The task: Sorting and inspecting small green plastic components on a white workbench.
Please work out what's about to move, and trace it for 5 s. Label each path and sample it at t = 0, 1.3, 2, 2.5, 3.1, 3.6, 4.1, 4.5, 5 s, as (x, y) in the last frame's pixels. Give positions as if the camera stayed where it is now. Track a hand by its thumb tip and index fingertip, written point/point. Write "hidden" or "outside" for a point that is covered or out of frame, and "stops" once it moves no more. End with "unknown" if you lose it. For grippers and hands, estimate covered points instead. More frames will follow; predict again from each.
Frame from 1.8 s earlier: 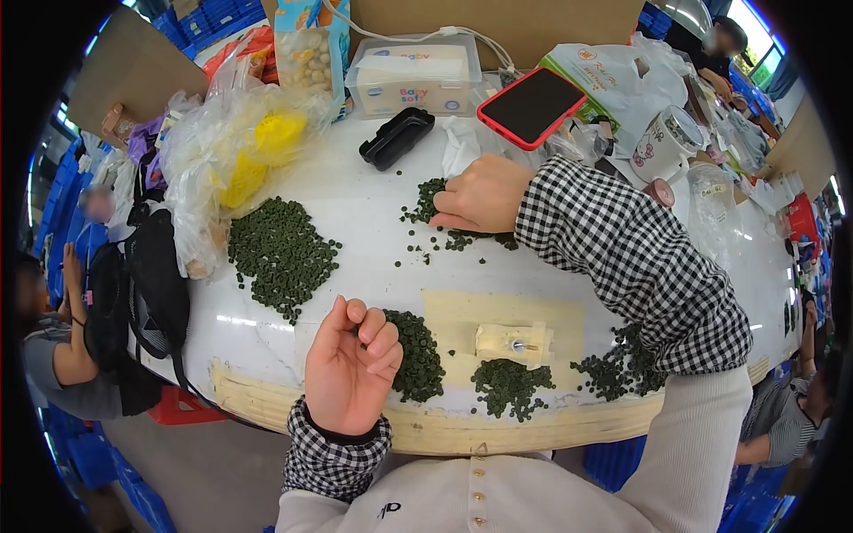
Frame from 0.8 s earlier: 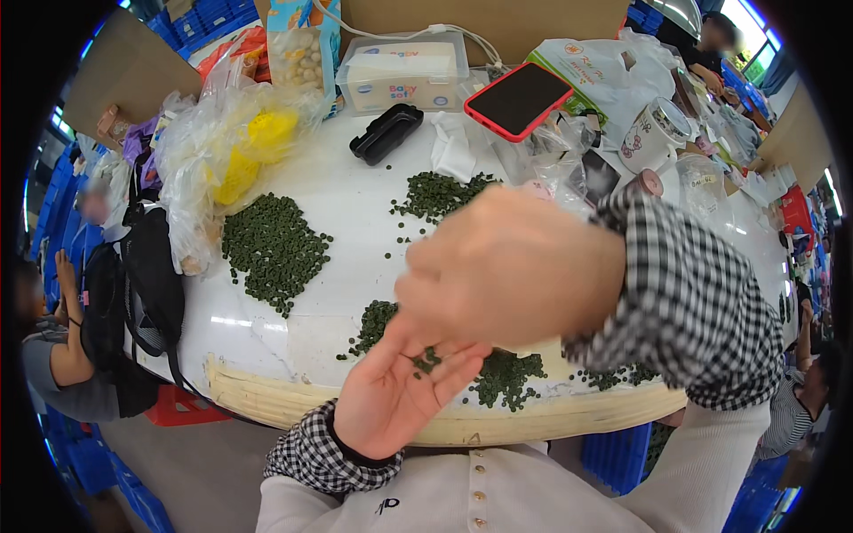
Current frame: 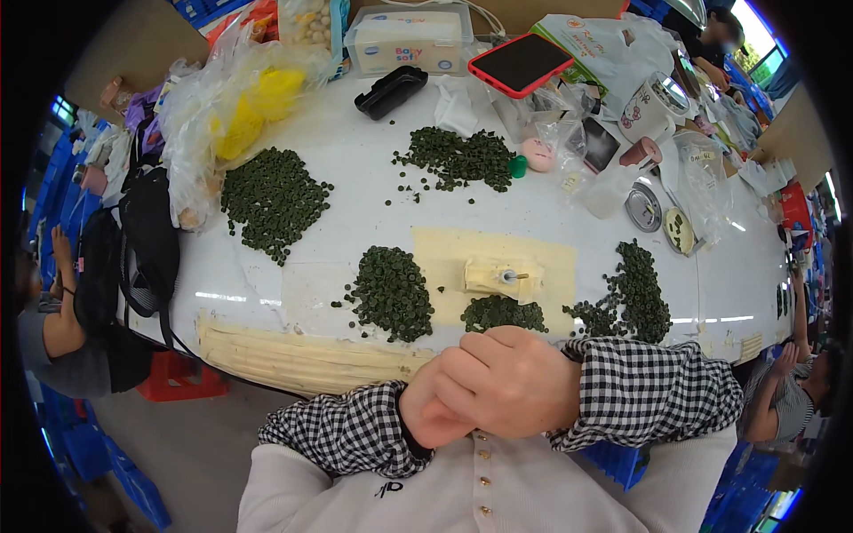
handful of small green plastic components: hidden (475, 369) (455, 369) (438, 361) (419, 351) (431, 360) (437, 354) (434, 354) (429, 358)
small green plastic cap: hidden hidden (498, 371) (433, 325) (462, 347) (476, 362) (484, 352) stops
left hand: (487, 405)/(499, 367) (481, 327)/(517, 328) (484, 369)/(499, 367) (421, 328)/(439, 322) (452, 346)/(463, 347) (467, 354)/(469, 373) (469, 349)/(481, 362) (468, 348)/(478, 355) (473, 353)/(484, 348)
right hand: (460, 399)/(466, 383) (500, 371)/(503, 356) (519, 374)/(525, 358) (480, 364)/(480, 353) (488, 353)/(493, 344) (489, 363)/(492, 353) (494, 354)/(499, 343) stops

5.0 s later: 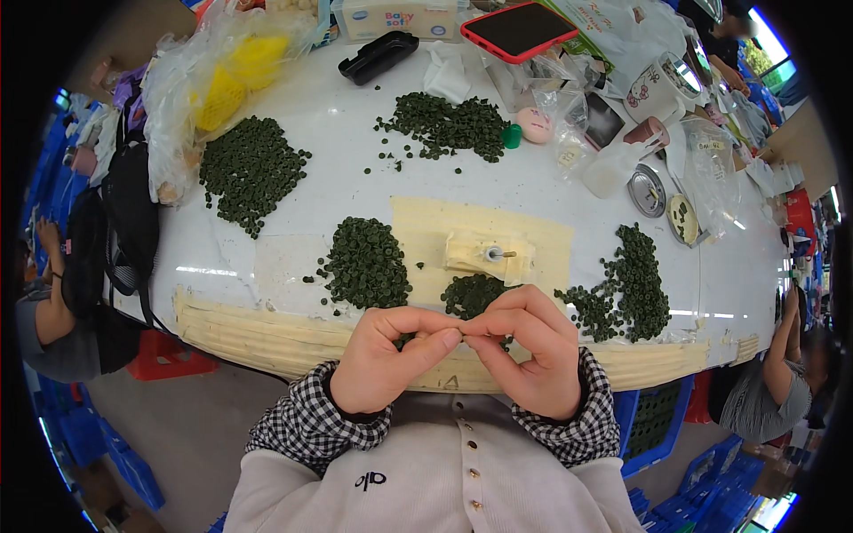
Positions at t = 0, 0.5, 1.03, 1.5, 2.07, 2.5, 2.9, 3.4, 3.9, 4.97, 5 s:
handful of small green plastic components: (404, 341) (402, 340) (404, 334) (404, 334) (404, 337) (402, 342) (404, 344) (339, 333) (377, 341) (364, 318) (366, 318)
left hand: (452, 338)/(464, 332) (455, 340)/(467, 332) (456, 346)/(464, 332) (455, 340)/(460, 334) (456, 341)/(465, 336) (456, 341)/(462, 336) (456, 344)/(463, 339) (350, 288)/(360, 305) (391, 299)/(411, 289) (382, 305)/(405, 296) (383, 306)/(405, 298)
right hand: (477, 339)/(477, 325) (479, 337)/(477, 325) (476, 339)/(476, 326) (475, 340)/(479, 328) (478, 338)/(475, 324) (482, 339)/(475, 325) (478, 344)/(472, 326) outside outside (492, 344)/(491, 329) (494, 344)/(492, 330)

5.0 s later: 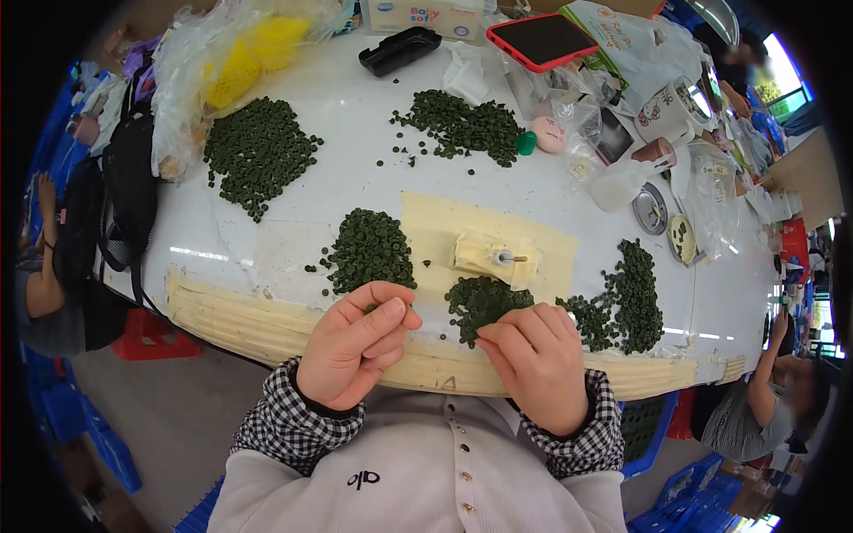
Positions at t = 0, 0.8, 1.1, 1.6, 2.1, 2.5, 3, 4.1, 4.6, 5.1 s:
handful of small green plastic components: (369, 312) (388, 317) (395, 319) (409, 330) (415, 340) (411, 331) (407, 336) (411, 346) (406, 343) (376, 339)
small green plastic cap: hidden hidden hidden (452, 328) (467, 344) (466, 331) (465, 339) (470, 343) (460, 337) hidden
left hand: (388, 301)/(411, 295) (409, 308)/(430, 297) (417, 310)/(438, 299) (438, 333)/(450, 315) (454, 348)/(462, 336) (449, 337)/(452, 325) (454, 346)/(455, 333) (455, 348)/(463, 342) (444, 336)/(450, 334) (385, 302)/(411, 295)
right hand: (494, 347)/(495, 333) (480, 351)/(487, 341) (477, 348)/(485, 337) (489, 346)/(499, 339) (478, 344)/(484, 337) (486, 339)/(486, 327) (480, 352)/(478, 336) (480, 346)/(481, 333) (471, 344)/(472, 332) (477, 336)/(481, 329)

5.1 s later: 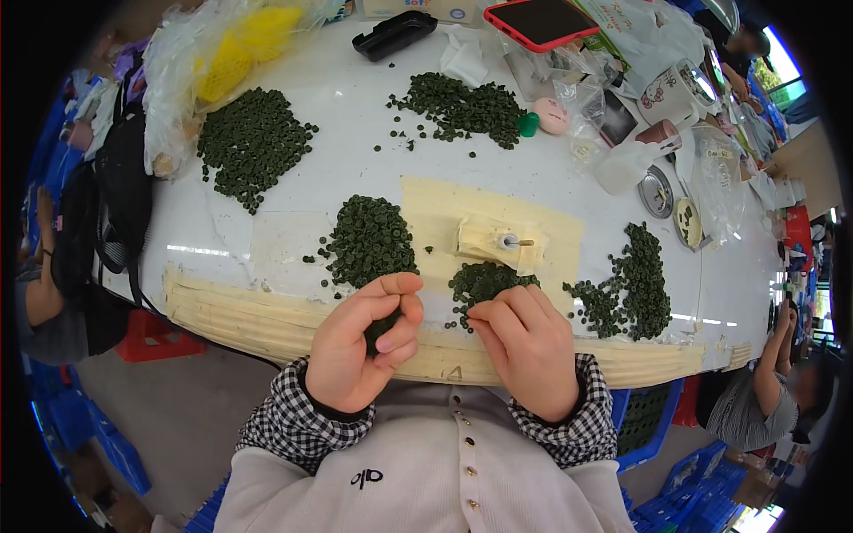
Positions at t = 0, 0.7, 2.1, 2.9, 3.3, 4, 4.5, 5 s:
handful of small green plastic components: (378, 330) (401, 354) (418, 329) (407, 330) (418, 335) (416, 344) (404, 330) (374, 331)
small green plastic cap: hidden hidden (466, 328) (465, 329) (474, 345) (477, 343) (455, 323) hidden
left hand: (386, 291)/(413, 283) (431, 309)/(462, 299) (451, 340)/(467, 316) (460, 342)/(462, 321) (464, 348)/(473, 331) (463, 347)/(471, 341) (435, 323)/(449, 327) (380, 284)/(401, 278)
right hand: (482, 324)/(486, 317) (503, 328)/(498, 313) (492, 336)/(495, 324) (482, 338)/(483, 325) (484, 350)/(490, 338) (488, 347)/(493, 337) (487, 338)/(492, 326) (487, 321)/(495, 311)

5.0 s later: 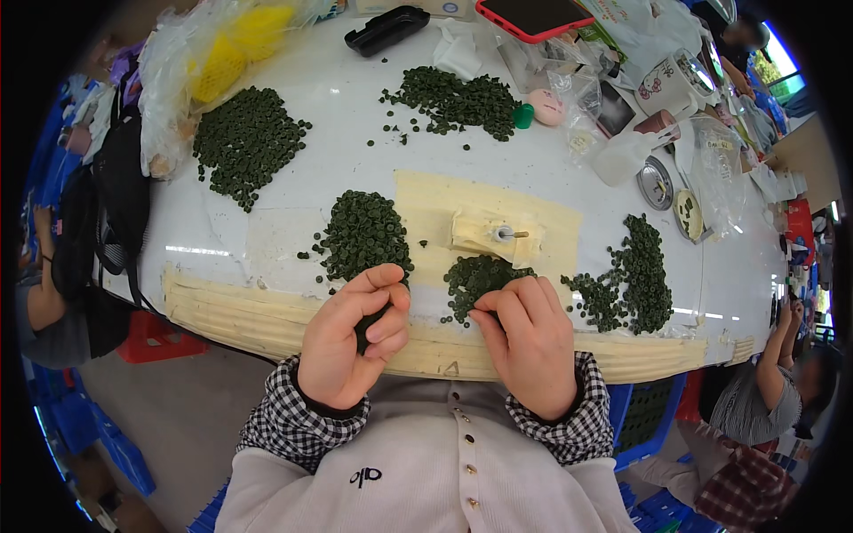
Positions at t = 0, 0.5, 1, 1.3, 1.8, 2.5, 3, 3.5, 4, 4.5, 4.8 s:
handful of small green plastic components: (369, 326) (411, 339) (417, 318) (417, 319) (418, 320) (419, 329) (414, 330) (410, 333) (411, 333) (426, 339) (428, 346)
small green plastic cap: hidden hidden hidden hidden hidden (464, 330) (466, 330) (471, 332) (471, 330) (476, 356) (477, 370)
left hand: (374, 279)/(395, 272) (422, 294)/(458, 302) (440, 318)/(457, 314) (441, 316)/(468, 306) (444, 321)/(462, 305) (452, 343)/(459, 321) (464, 345)/(462, 324) (465, 343)/(465, 328) (465, 341)/(463, 323) (467, 362)/(473, 340) (468, 375)/(471, 362)
right hand: (484, 316)/(492, 305) (508, 316)/(514, 308) (502, 329)/(497, 306) (504, 330)/(500, 314) (503, 331)/(504, 311) (491, 338)/(493, 322) (489, 333)/(491, 321) (489, 334)/(490, 321) (490, 334)/(492, 322) (489, 357)/(488, 345) (484, 373)/(488, 358)

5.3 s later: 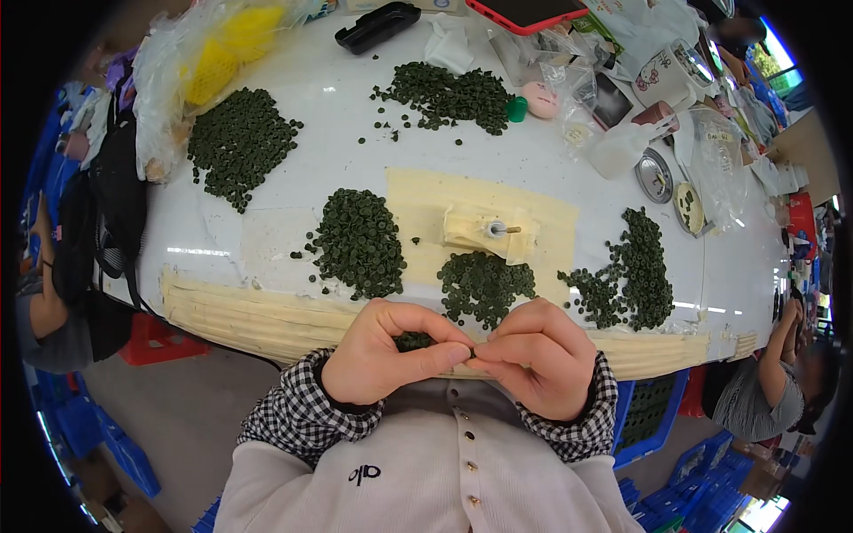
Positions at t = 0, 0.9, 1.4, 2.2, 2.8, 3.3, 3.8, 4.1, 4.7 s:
handful of small green plastic components: (413, 342) (408, 340) (407, 340) (374, 329) (393, 339) (392, 328) (392, 317) (395, 324) (395, 331)
small green plastic cap: (473, 352) (469, 336) (464, 334) hidden hidden hidden hidden hidden hidden
left hand: (458, 352)/(468, 347) (455, 341)/(463, 330) (450, 337)/(456, 331) (377, 290)/(404, 278) (394, 295)/(427, 302) (409, 307)/(433, 301) (419, 313)/(442, 293) (422, 325)/(442, 308) (446, 343)/(442, 326)
right hand: (473, 365)/(487, 348) (480, 342)/(486, 333) (472, 341)/(472, 325) (478, 308)/(484, 302) (485, 319)/(481, 303) (487, 316)/(488, 296) (489, 314)/(491, 306) (484, 326)/(490, 316) (471, 331)/(471, 318)

